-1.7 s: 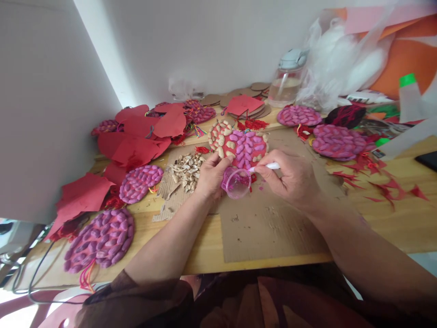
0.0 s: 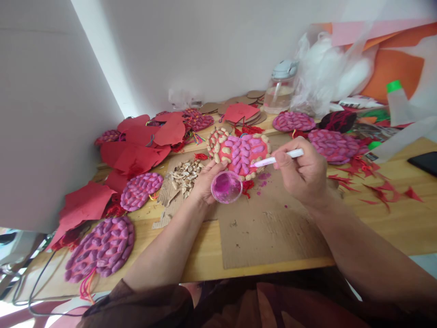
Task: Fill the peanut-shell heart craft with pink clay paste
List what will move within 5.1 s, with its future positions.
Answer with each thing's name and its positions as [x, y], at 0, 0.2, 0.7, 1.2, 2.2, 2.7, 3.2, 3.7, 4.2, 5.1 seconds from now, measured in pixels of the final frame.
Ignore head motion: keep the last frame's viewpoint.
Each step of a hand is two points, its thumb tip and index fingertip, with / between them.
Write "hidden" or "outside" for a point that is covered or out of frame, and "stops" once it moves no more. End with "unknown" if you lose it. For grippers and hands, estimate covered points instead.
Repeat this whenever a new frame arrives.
red heart craft with pink and tan peanut shells: [241, 153] [241, 151] [243, 151] [244, 154] [239, 150] [236, 148] [235, 146] [236, 145] [233, 144] [233, 144]
white marker pen: [277, 159] [273, 160] [270, 161] [269, 163] [273, 163] [271, 163] [270, 164] [271, 162] [267, 165] [263, 170]
left hand: [232, 161]/[224, 161] [231, 160]/[226, 158] [233, 161]/[227, 161] [234, 161]/[228, 161] [230, 158]/[224, 160] [228, 157]/[221, 158] [228, 155]/[221, 158] [229, 156]/[222, 158] [225, 156]/[220, 158] [224, 155]/[219, 158]
right hand: [275, 154]/[276, 161] [272, 158]/[271, 160] [269, 160]/[268, 162] [268, 160]/[268, 164] [271, 159]/[271, 164] [269, 160]/[269, 164] [266, 163]/[266, 165] [268, 161]/[268, 163] [265, 165]/[264, 166] [260, 171]/[259, 170]

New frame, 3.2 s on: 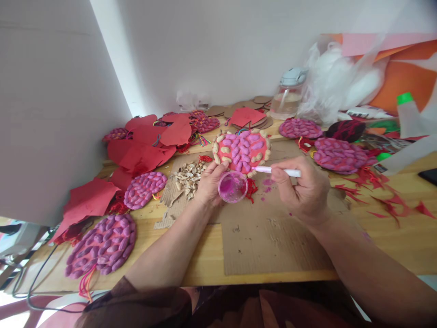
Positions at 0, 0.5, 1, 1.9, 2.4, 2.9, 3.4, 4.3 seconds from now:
white marker pen: [277, 170] [279, 168] [274, 172] [270, 176] [273, 174] [273, 173] [275, 172] [247, 189]
right hand: [273, 169]/[272, 172] [276, 167]/[275, 169] [271, 171]/[271, 172] [266, 177]/[266, 176] [269, 175]/[267, 174] [270, 172]/[268, 172] [273, 169]/[272, 172] [252, 190]/[245, 187]

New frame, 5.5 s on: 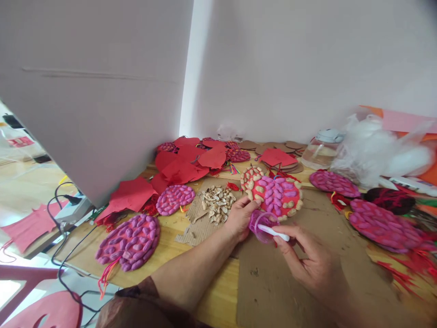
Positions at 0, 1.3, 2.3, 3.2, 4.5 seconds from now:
white marker pen: [273, 232] [271, 232] [270, 231] [278, 230] [289, 234]
left hand: [266, 199]/[261, 201] [265, 199]/[262, 200] [267, 199]/[263, 202] [274, 204]/[260, 207] [270, 204]/[262, 205]
right hand: [279, 238]/[274, 231] [276, 235]/[273, 231] [276, 233]/[273, 229] [278, 229]/[277, 226] [290, 232]/[287, 232]

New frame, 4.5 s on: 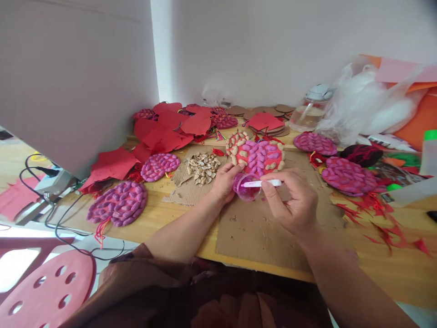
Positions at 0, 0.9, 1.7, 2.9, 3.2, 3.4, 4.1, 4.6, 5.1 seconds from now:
white marker pen: [262, 183] [304, 166] [313, 165] [296, 167] [294, 167] [292, 168] [301, 165] [305, 164] [300, 166]
right hand: [262, 182]/[260, 182] [318, 160]/[312, 163] [311, 162]/[307, 164] [295, 165]/[293, 165] [292, 166]/[291, 166] [290, 166]/[289, 168] [299, 163]/[298, 163] [303, 161]/[301, 163] [297, 164]/[297, 165]

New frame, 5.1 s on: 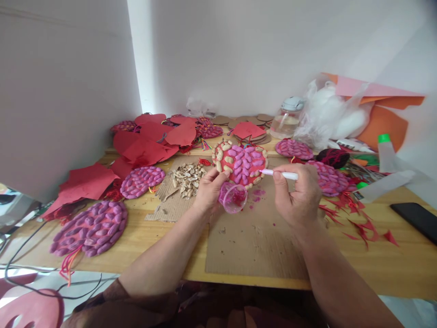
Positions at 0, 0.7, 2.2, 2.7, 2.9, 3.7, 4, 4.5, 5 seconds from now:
small clear cup of pink paste: [234, 198] [234, 197] [233, 197] [231, 194] [230, 194] [227, 192] stops
white marker pen: [279, 174] [276, 174] [283, 170] [281, 173] [284, 171] [276, 175] [273, 177] [272, 176] [266, 179]
left hand: [233, 171]/[230, 167] [234, 170]/[230, 167] [234, 170]/[229, 168] [232, 170]/[224, 171] [231, 170]/[223, 172] [228, 169]/[220, 173] stops
right hand: [277, 172]/[277, 173] [274, 173]/[273, 175] [283, 169]/[282, 169] [281, 170]/[279, 172] [282, 170]/[280, 171] [270, 176]/[271, 176] [268, 177]/[268, 178] [268, 175]/[269, 177] [265, 178]/[263, 179]

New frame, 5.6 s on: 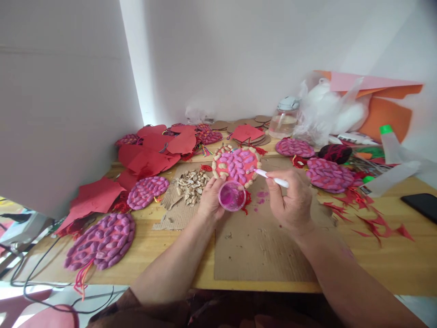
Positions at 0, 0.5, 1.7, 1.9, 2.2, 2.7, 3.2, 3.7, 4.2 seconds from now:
white marker pen: [272, 178] [266, 180] [242, 199] [242, 200] [243, 199] [244, 199] [243, 199] [242, 202] [245, 199]
left hand: [230, 174]/[222, 178] [230, 174]/[223, 178] [231, 174]/[227, 171] [231, 175]/[227, 171] [232, 175]/[228, 172] [234, 176]/[230, 173] [234, 176]/[230, 173] stops
right hand: [268, 180]/[266, 181] [266, 181]/[265, 182] [243, 201]/[238, 197] [243, 202]/[238, 199] [241, 201]/[236, 197] [241, 201]/[240, 199] [240, 200]/[240, 199] [239, 202]/[238, 204] [249, 198]/[244, 196]

